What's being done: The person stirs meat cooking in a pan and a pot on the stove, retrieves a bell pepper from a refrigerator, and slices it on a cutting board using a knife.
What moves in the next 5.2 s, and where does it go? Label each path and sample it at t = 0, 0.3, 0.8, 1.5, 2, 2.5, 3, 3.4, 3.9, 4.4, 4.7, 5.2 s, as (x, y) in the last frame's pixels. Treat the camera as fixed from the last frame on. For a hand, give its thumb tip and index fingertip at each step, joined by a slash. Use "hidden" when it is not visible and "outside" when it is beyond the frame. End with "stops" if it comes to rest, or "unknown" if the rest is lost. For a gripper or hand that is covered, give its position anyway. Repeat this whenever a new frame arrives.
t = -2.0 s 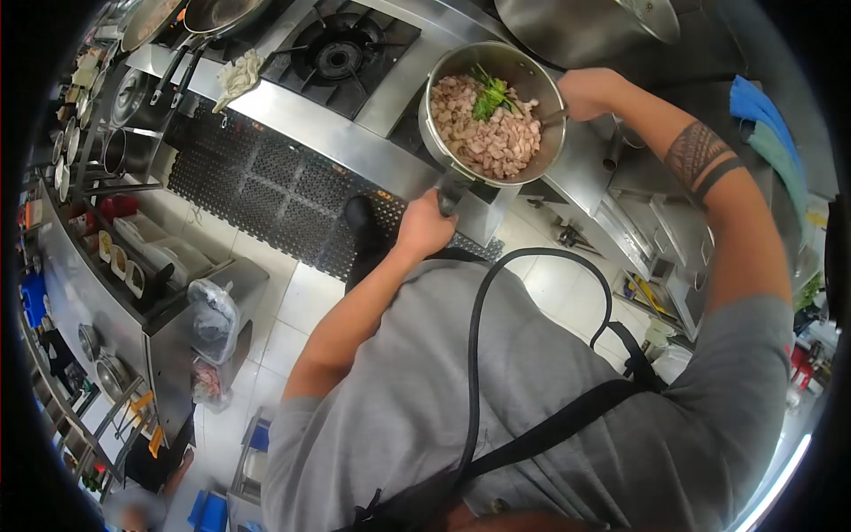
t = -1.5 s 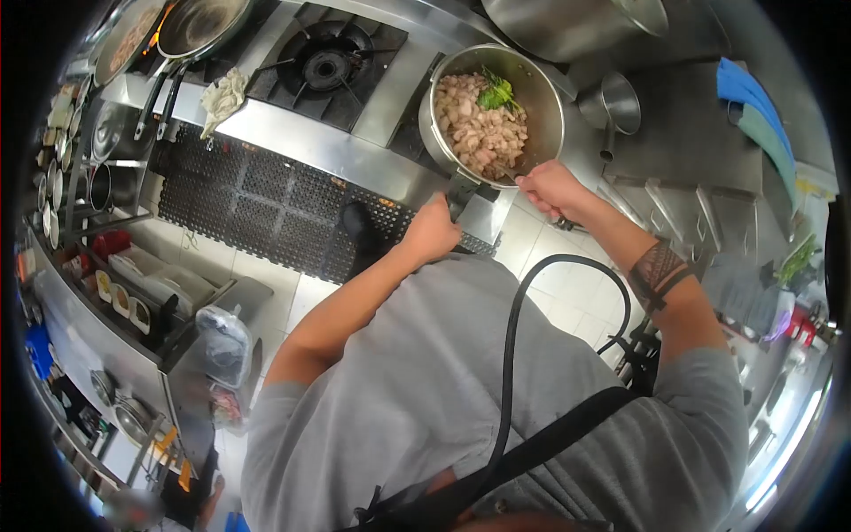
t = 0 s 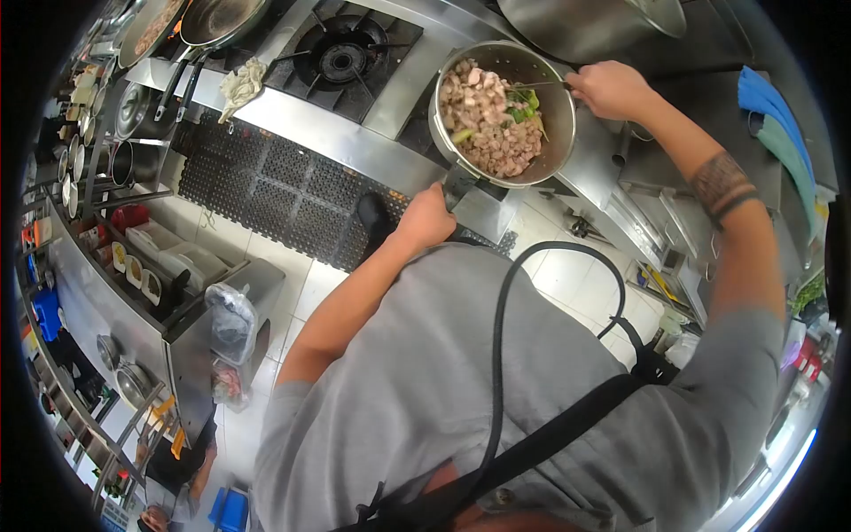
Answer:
long metal spoon: (539, 85) (578, 99) (557, 113) (541, 154) (574, 122) (545, 175) (535, 180) (554, 196) (546, 150) (570, 145) (599, 158) (564, 181)
left hand: (445, 212)/(438, 196) (442, 208)/(435, 186) (447, 213)/(438, 197) (449, 214)/(439, 196) (448, 214)/(440, 198) (448, 216)/(438, 199) (448, 214)/(439, 197) (446, 214)/(437, 197) (455, 215)/(444, 203) (450, 214)/(442, 201) (457, 215)/(443, 193) (459, 223)/(434, 201)
right hand: (584, 97)/(582, 90) (655, 119)/(650, 114) (594, 132)/(591, 131) (561, 173)/(562, 176) (619, 144)/(617, 143) (581, 178)/(589, 182) (545, 202)/(547, 220) (568, 216)/(559, 231) (580, 193)/(577, 176) (598, 182)/(587, 153) (636, 199)/(627, 177) (583, 220)/(581, 200)

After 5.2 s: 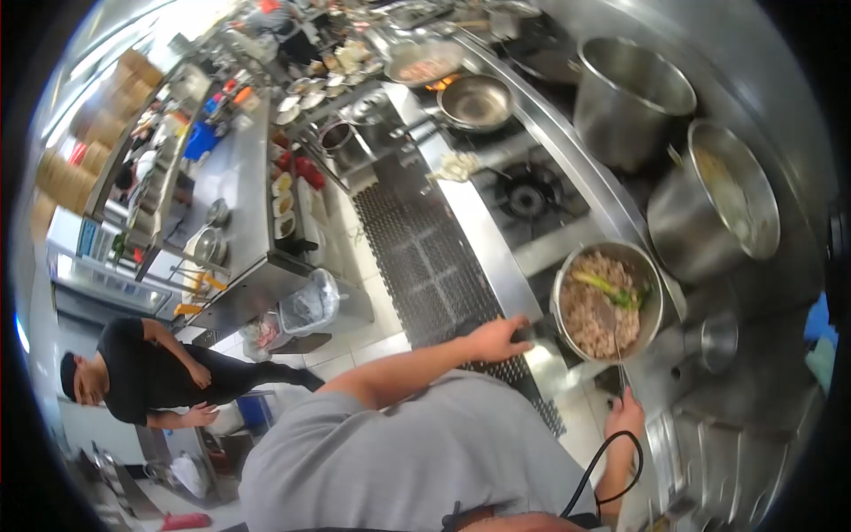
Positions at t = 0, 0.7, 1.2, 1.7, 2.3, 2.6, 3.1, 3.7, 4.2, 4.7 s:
long metal spoon: (621, 362) (534, 270) stops
left hand: (528, 345)/(523, 322) (327, 341)/(325, 347) (346, 318)/(348, 322) (315, 291)/(317, 297) (324, 269)/(324, 269) (320, 275)/(319, 274) (313, 265)/(316, 273) (301, 215)/(304, 220) (303, 160)/(304, 165) (318, 160)/(319, 159)
right hand: (619, 403)/(627, 387) (504, 270)/(522, 260) (373, 254)/(380, 249) (365, 178)/(371, 179) (361, 169)/(366, 173) (365, 166)/(369, 167) (348, 167)/(352, 170) (358, 151)/(361, 154) (374, 135)/(373, 140) (360, 196)/(363, 196)

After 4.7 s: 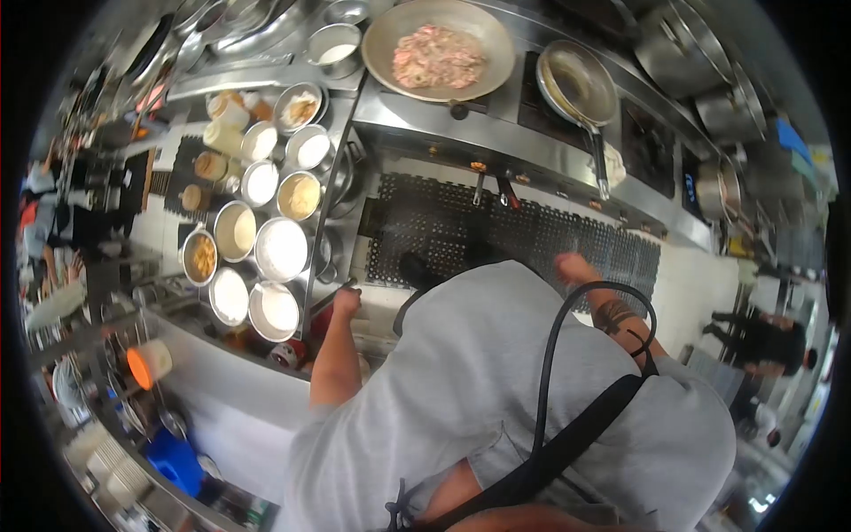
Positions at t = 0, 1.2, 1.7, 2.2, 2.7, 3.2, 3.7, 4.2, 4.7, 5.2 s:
left hand: (361, 301)/(358, 298) (450, 281)/(445, 277) (449, 279)/(444, 280) (443, 283)/(439, 285) (393, 309)/(391, 311) (376, 320)/(375, 317) (421, 308)/(417, 310) (445, 325)/(439, 321) (432, 314)/(428, 314) (423, 297)/(418, 299)
right hand: (559, 275)/(559, 271) (591, 287)/(590, 288) (598, 269)/(596, 278) (586, 291)/(587, 291) (542, 239)/(538, 239) (503, 216)/(501, 218) (530, 210)/(527, 212) (570, 235)/(570, 236) (550, 220)/(551, 219) (544, 217)/(543, 219)

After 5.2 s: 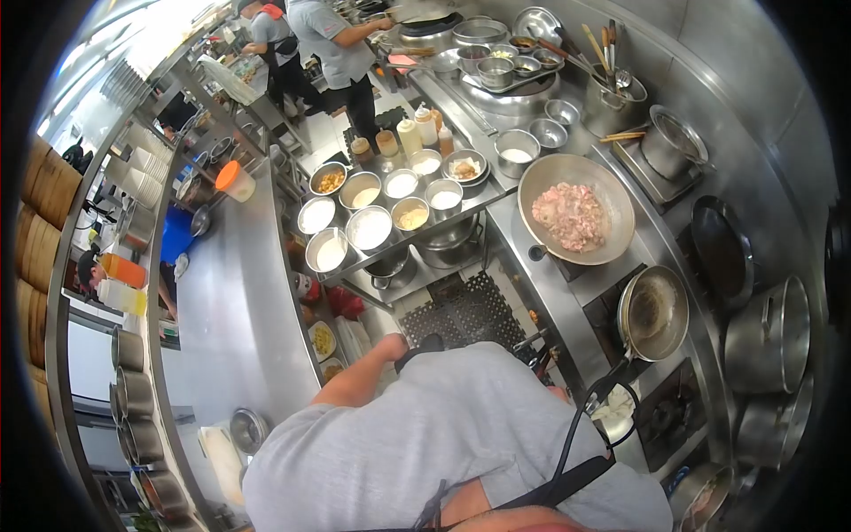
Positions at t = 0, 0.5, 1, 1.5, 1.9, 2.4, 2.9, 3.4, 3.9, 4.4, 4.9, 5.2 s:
left hand: (407, 347)/(404, 347) (409, 352)/(406, 353) (429, 391)/(426, 391) (445, 476)/(446, 473) outside outside outside outside outside outside outside outside
right hand: (540, 394)/(539, 395) (540, 399)/(536, 400) (554, 412)/(553, 415) (551, 438)/(549, 442) (555, 465)/(549, 468) (566, 480)/(565, 477) (557, 486)/(558, 482) (543, 531)/(549, 527) (581, 508)/(583, 508) (569, 505)/(573, 506) (547, 509)/(546, 507) (569, 510)/(571, 512)

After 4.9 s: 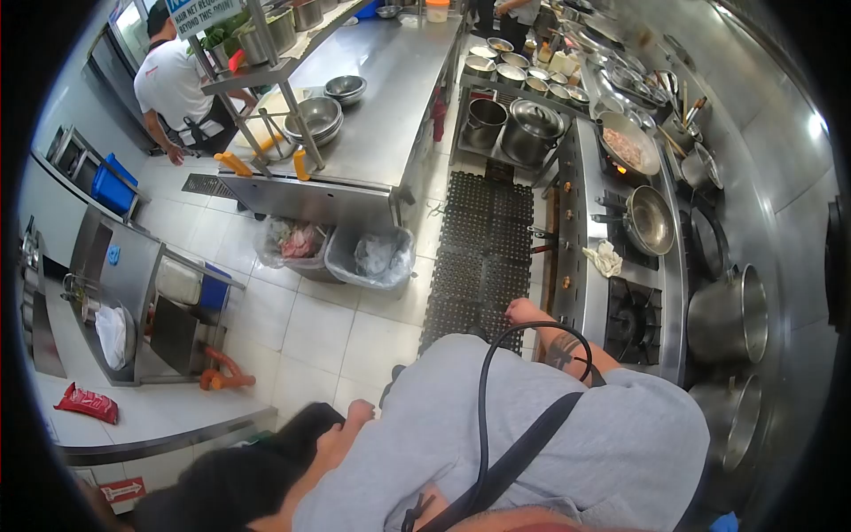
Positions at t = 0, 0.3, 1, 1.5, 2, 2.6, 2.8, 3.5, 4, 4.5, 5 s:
left hand: (374, 413)/(372, 410) (382, 374)/(382, 376) (364, 432)/(365, 434) (316, 435)/(322, 435) (362, 403)/(364, 404) (191, 343)/(194, 344) (141, 271)/(149, 283) (252, 413)/(256, 417) (142, 266)/(145, 270) (148, 186)/(150, 188) (171, 220)/(173, 221)
right hand: (508, 313)/(506, 315) (526, 331)/(526, 337) (478, 312)/(479, 309) (335, 296)/(338, 293) (254, 266)/(255, 265) (222, 202)/(225, 200) (220, 205)/(222, 203) (203, 269)/(202, 272) (210, 199)/(217, 196) (234, 167)/(238, 167) (212, 126)/(214, 125)

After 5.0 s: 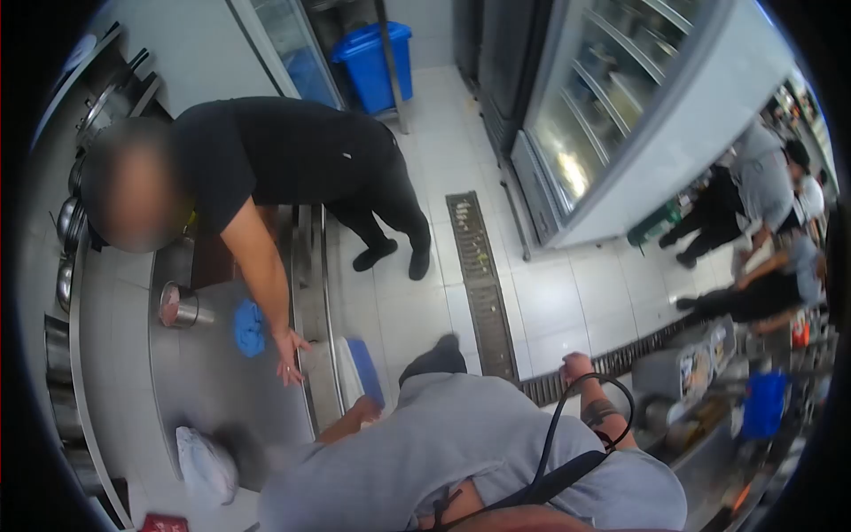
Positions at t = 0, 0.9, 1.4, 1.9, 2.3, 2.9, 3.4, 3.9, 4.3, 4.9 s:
glass refrigerator door: (290, 53) (290, 53) (290, 53) (273, 22) outside outside outside stops
left hand: (377, 416)/(378, 412) (430, 108)/(428, 110) (334, 41)/(331, 43) outside outside outside outside outside outside outside
right hand: (559, 367)/(562, 364) (518, 137)/(517, 142) (459, 75)/(459, 78) (418, 45)/(419, 48) (406, 53)/(408, 55) outside outside outside outside outside

